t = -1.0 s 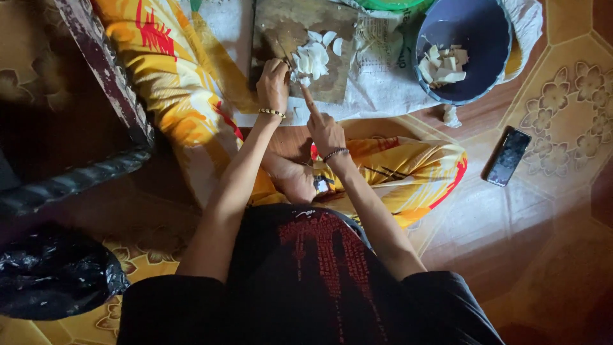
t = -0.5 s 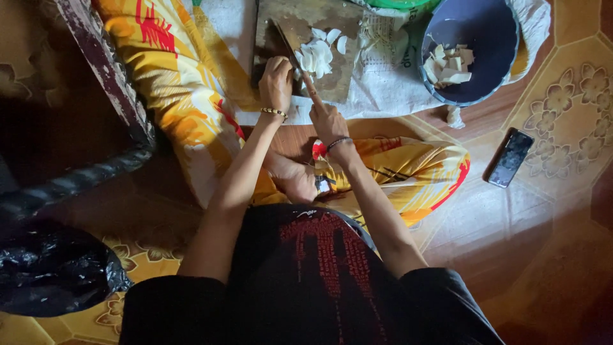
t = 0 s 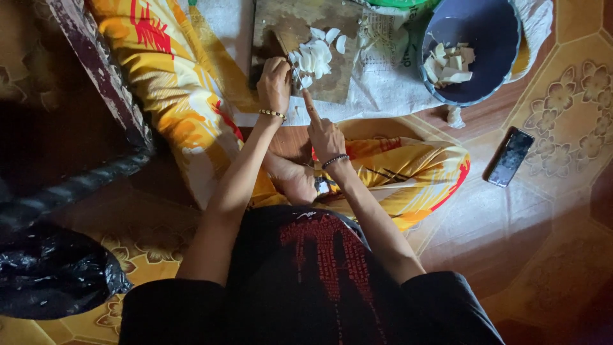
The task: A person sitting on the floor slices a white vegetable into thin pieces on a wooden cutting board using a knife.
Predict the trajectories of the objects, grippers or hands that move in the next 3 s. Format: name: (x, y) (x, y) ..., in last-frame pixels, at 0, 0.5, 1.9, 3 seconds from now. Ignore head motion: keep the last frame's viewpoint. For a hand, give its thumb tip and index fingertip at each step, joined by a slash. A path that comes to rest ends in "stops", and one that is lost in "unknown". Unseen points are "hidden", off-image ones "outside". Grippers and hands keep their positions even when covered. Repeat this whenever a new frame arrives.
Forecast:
knife with red and black handle: (302, 86) (304, 91) (348, 85) (419, 37)
pile of white vegetable slices: (314, 57) (314, 57) (321, 54) outside
left hand: (288, 71)/(288, 67) (289, 75)/(290, 69) (299, 82)/(300, 38) outside
right hand: (317, 126)/(307, 93) (318, 134)/(311, 101) (356, 94)/(352, 73) (426, 35)/outside

